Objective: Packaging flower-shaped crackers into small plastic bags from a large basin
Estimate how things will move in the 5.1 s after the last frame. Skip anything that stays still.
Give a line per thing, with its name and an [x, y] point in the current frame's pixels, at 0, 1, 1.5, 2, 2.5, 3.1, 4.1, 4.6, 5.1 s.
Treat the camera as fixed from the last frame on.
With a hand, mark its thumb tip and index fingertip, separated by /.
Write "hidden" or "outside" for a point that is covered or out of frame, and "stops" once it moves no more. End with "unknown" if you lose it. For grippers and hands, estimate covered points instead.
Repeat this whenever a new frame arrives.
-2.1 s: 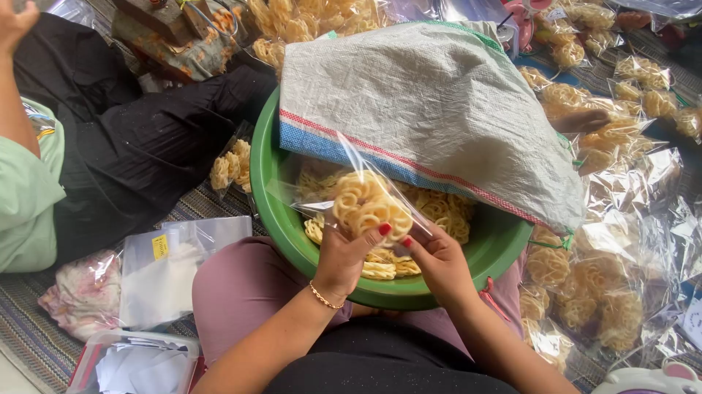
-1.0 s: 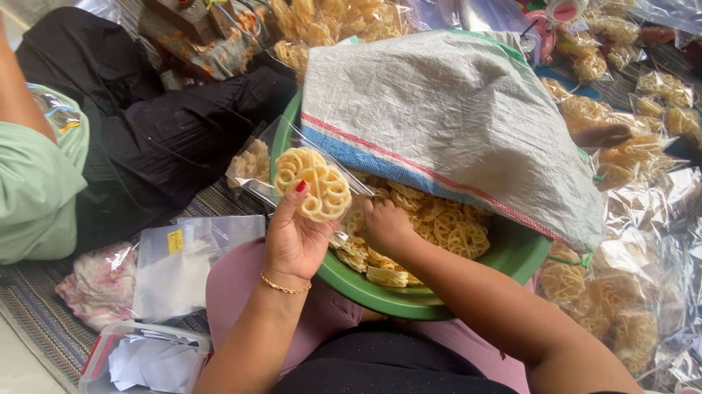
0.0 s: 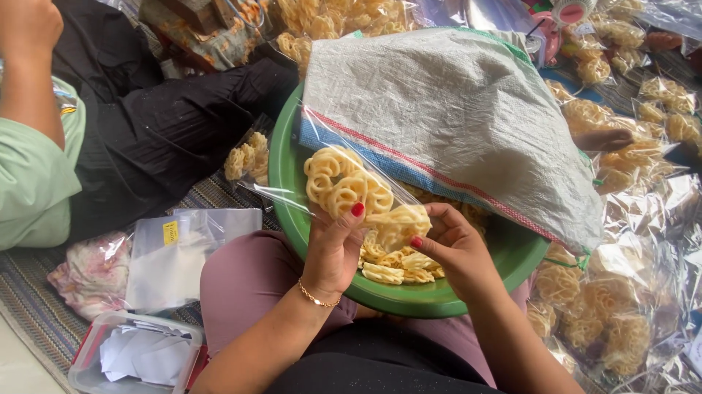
clear plastic bag of crackers: [349, 186] [424, 207] [433, 263] [423, 269] [175, 169] [245, 161] stops
clear plastic bag for crackers: hidden hidden hidden hidden hidden hidden hidden [328, 226] [320, 248]
left hand: [360, 207]/[334, 176] [421, 309]/[423, 285] [440, 289]/[452, 241] [441, 288]/[456, 242] [183, 171]/[142, 158] [252, 196]/[212, 154] [152, 251]/[150, 255] [322, 206]/[317, 200] [339, 235]/[339, 226]
right hand: [414, 239]/[420, 212] [476, 243]/[469, 215] [502, 278]/[468, 249] [462, 258]/[464, 254] [466, 247]/[471, 216] [456, 254]/[454, 232] unknown

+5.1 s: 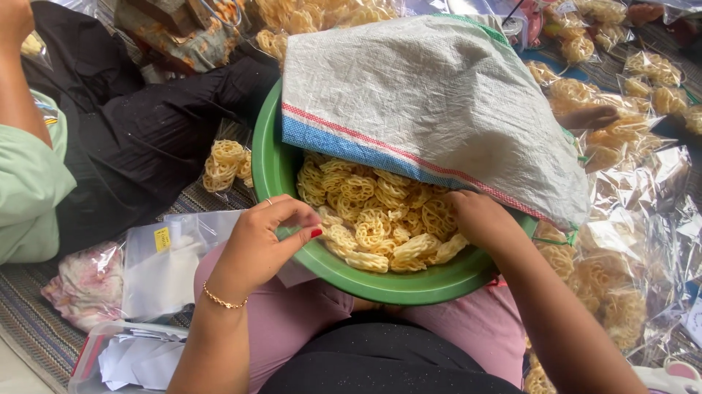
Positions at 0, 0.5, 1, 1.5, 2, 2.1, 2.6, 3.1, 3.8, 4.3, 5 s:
clear plastic bag for crackers: [302, 243] [328, 254] [392, 219] [404, 194] [391, 193] [387, 204] [389, 202] [393, 202] [387, 198] [387, 208] [383, 207]
flower-shaped cracker: hidden hidden [422, 235] [472, 172] [439, 207] [430, 201] [431, 187] [439, 180] [427, 180] [437, 186] [383, 208]
left hand: [320, 229]/[319, 220] [343, 236]/[338, 221] [367, 183]/[369, 172] [388, 201]/[384, 195] [393, 207]/[393, 196] [393, 211]/[396, 196] [384, 207]/[390, 193] [379, 202]/[387, 191] [381, 194]/[380, 182] [383, 204]/[377, 190] [391, 224]/[393, 184]
right hand: [453, 211]/[452, 204] [443, 222]/[446, 212] [430, 238]/[432, 214] [468, 198]/[502, 164] [433, 227]/[474, 203] [429, 221]/[463, 196] [439, 205]/[462, 173] [446, 198]/[467, 167] [439, 188]/[459, 174] [454, 191]/[469, 180] [406, 220]/[420, 204]

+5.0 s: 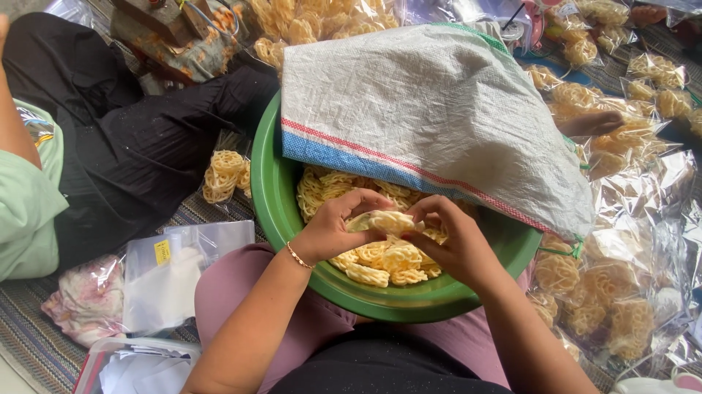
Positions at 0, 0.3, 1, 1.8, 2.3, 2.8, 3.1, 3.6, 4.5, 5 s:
clear plastic bag for crackers: [382, 221] [402, 173] [335, 164] [323, 173] [339, 177] [327, 172] [320, 171] [338, 169] [400, 192] [428, 269]
flower-shaped cracker: [382, 222] [425, 197] [335, 167] [341, 171] [343, 170] [332, 170] [327, 168] [339, 159] hidden hidden
flower-shaped cracker: hidden hidden hidden [397, 208] [366, 196] [349, 186] [346, 182] hidden hidden hidden
flower-shaped cracker: hidden hidden hidden hidden hidden [399, 252] [401, 213] [384, 205] hidden hidden
left hand: [390, 239]/[392, 199] [347, 201]/[344, 203] [317, 165]/[317, 155] [333, 177]/[326, 160] [363, 194]/[345, 162] [339, 183]/[329, 168] [337, 179]/[328, 167] [361, 192]/[347, 160] [402, 244]/[325, 157] [424, 273]/[436, 227]
right hand: [406, 235]/[419, 218] [440, 216]/[451, 204] [389, 238]/[376, 231] [426, 214]/[417, 196] [387, 212]/[388, 199] [406, 254]/[398, 232] [420, 224]/[417, 198] [395, 223]/[396, 205] [444, 228]/[436, 185] [475, 279]/[476, 254]

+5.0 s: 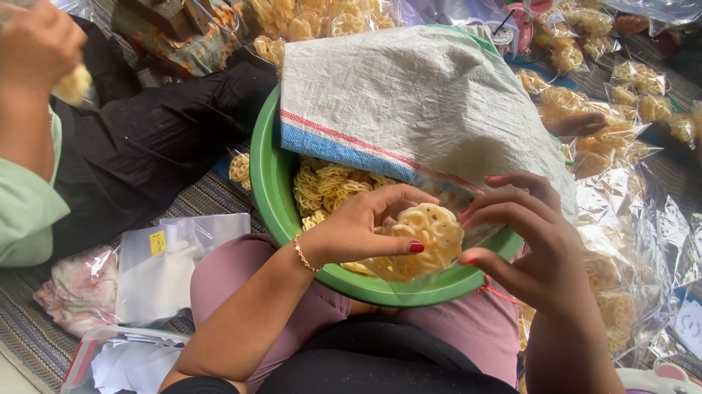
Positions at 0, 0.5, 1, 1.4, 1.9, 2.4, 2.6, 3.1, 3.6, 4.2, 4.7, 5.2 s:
clear plastic bag for crackers: [426, 239] [153, 116] [183, 177] [231, 161] stops
clear plastic bag for crackers: hidden hidden hidden hidden hidden hidden [158, 249] [202, 185] [262, 187] [283, 182] [304, 175] [373, 172]
left hand: [420, 250]/[432, 208] [193, 159]/[153, 126] [193, 177]/[169, 182] [203, 191]/[181, 186] [193, 291]/[193, 287] [157, 272]/[160, 277] [144, 259]/[146, 261] [188, 196]/[193, 185] [266, 217]/[273, 185] [304, 226]/[322, 186] [336, 206]/[353, 164] [404, 224]/[443, 211]
right hand: [469, 250]/[470, 229] [514, 213]/[543, 182] [505, 325]/[522, 307] [483, 304]/[497, 277] [495, 302]/[505, 274] [498, 276]/[511, 253] [485, 298]/[496, 271] [547, 337]/[527, 329] [418, 229]/[410, 215] [377, 228]/[368, 213] [405, 205]/[404, 195] [408, 194]/[409, 187]

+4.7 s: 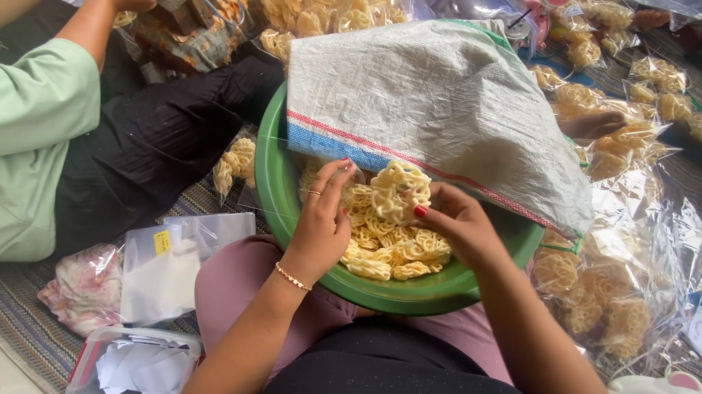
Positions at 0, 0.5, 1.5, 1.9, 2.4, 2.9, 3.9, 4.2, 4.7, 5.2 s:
clear plastic bag for crackers: [307, 181] [383, 179] [339, 161] [341, 162] [346, 159] [334, 152] [324, 154] [323, 153] [337, 152] [394, 143]
flower-shaped cracker: [399, 192] [404, 179] [347, 163] [346, 162] [349, 156] [328, 149] [317, 151] [315, 150] [326, 147] hidden
flower-shaped cracker: hidden hidden [391, 198] [396, 193] [388, 187] [353, 163] [342, 159] [341, 158] [352, 164] hidden
flower-shaped cracker: hidden hidden hidden hidden hidden hidden hidden [403, 181] [384, 187] hidden
left hand: [340, 212]/[358, 170] [411, 232]/[452, 221] [330, 158]/[329, 143] [327, 158]/[328, 143] [357, 173]/[348, 148] [360, 174]/[345, 148] [339, 168]/[325, 149] [339, 165]/[323, 143] [363, 180]/[340, 145] [409, 203]/[353, 143]
right hand: [411, 213]/[411, 201] [415, 201]/[416, 193] [394, 211]/[397, 181] [403, 198]/[406, 187] [415, 198]/[407, 184] [400, 191]/[404, 185] [390, 219]/[395, 188] [411, 194]/[412, 179] [404, 199]/[393, 179] [415, 191]/[422, 159]

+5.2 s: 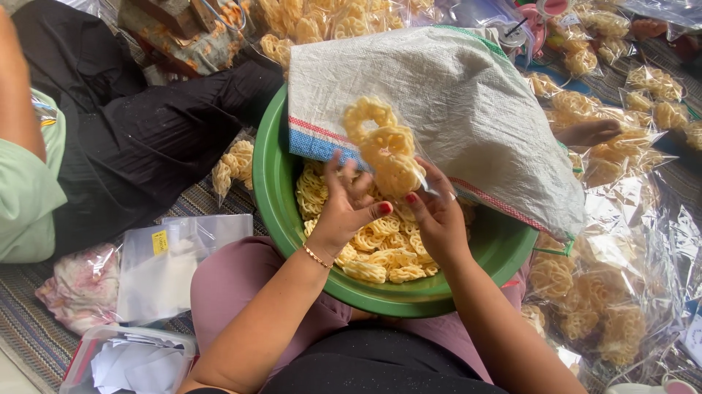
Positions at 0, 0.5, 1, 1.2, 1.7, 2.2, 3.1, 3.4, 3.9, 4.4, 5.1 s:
clear plastic bag for crackers: [384, 148] [393, 214] [159, 184] [155, 199] [196, 163] [213, 173] stops
empty clear plastic bag: hidden hidden hidden hidden hidden hidden [173, 266] [146, 216] [389, 149] [390, 160] [342, 124]
left hand: [399, 207]/[346, 147] [364, 218]/[390, 195] [174, 179]/[129, 148] [165, 198]/[135, 184] [220, 173]/[187, 170] [191, 270]/[187, 273] [158, 272]/[156, 283] [162, 233]/[159, 236] [392, 125]/[380, 124] [384, 141]/[381, 121] [324, 96]/[335, 93]
right hand: [407, 195]/[414, 164] [395, 218]/[386, 212] [449, 192]/[453, 191] [449, 196]/[452, 190] [421, 195]/[421, 188] [412, 200]/[414, 181] [407, 202]/[405, 188] [410, 201]/[410, 184] [465, 112]/[448, 78] [411, 134]/[412, 128] [349, 222]/[349, 195]

